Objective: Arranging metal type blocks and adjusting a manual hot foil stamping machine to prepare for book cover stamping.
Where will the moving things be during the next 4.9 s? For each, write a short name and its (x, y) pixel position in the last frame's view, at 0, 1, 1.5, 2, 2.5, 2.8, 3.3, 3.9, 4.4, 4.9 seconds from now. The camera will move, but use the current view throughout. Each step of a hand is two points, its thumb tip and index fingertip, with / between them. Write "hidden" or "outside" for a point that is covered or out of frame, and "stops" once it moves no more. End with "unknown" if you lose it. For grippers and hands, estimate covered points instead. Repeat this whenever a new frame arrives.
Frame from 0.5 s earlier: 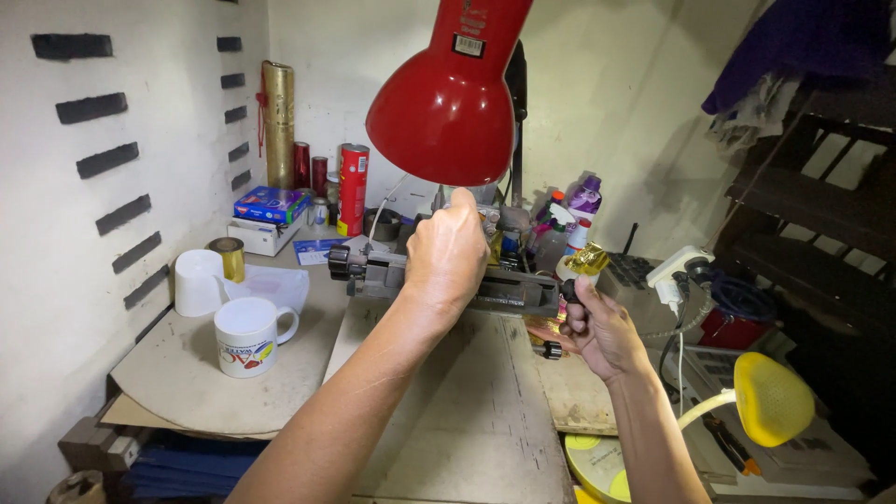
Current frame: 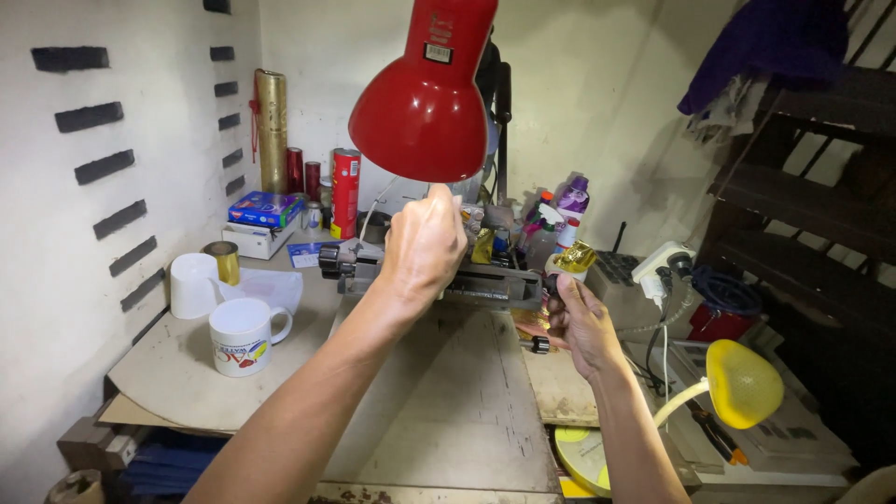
metal padlock: hidden hidden hidden (452, 276) (265, 363) (272, 367) (282, 373) (251, 378) stops
metal type holder with black knobs: (462, 283) (416, 281) (419, 281) (442, 283) (446, 284) (445, 283) (440, 285) (443, 285) stops
left hand: (452, 201)/(447, 218) (480, 232)/(479, 231) (479, 235)/(481, 233) (473, 200)/(470, 214) (286, 330)/(279, 343) (295, 362)/(293, 352) (272, 398)/(277, 378) (336, 233)/(344, 255) (328, 229)/(343, 258) (328, 231)/(344, 259)
right hand: (563, 272)/(551, 285) (563, 286)/(552, 275) (566, 279)/(554, 274) (567, 274)/(557, 281) (570, 275)/(555, 285) (570, 277)/(552, 282) (567, 278)/(550, 284) (553, 295)/(547, 299) (513, 311)/(511, 309) (514, 299)/(515, 298)

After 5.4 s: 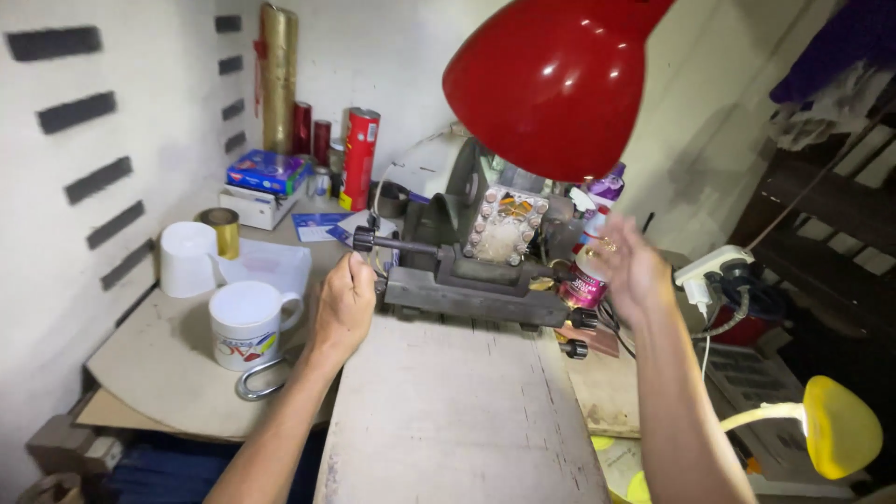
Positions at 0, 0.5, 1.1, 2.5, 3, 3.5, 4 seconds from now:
black stamping machine lever: hidden hidden (762, 87) (762, 99) (705, 0) hidden hidden
left hand: (356, 252)/(368, 279) (365, 252)/(374, 282) (360, 263)/(367, 290) (352, 271)/(358, 296) (343, 267)/(356, 291) (351, 252)/(353, 285) (376, 264)/(369, 294)
right hand: (632, 222)/(609, 220) (638, 73)/(613, 82) (837, 16)/(790, 45) (821, 1)/(799, 43) (667, 39)/(642, 44) (557, 270)/(555, 260) (604, 316)/(589, 299)

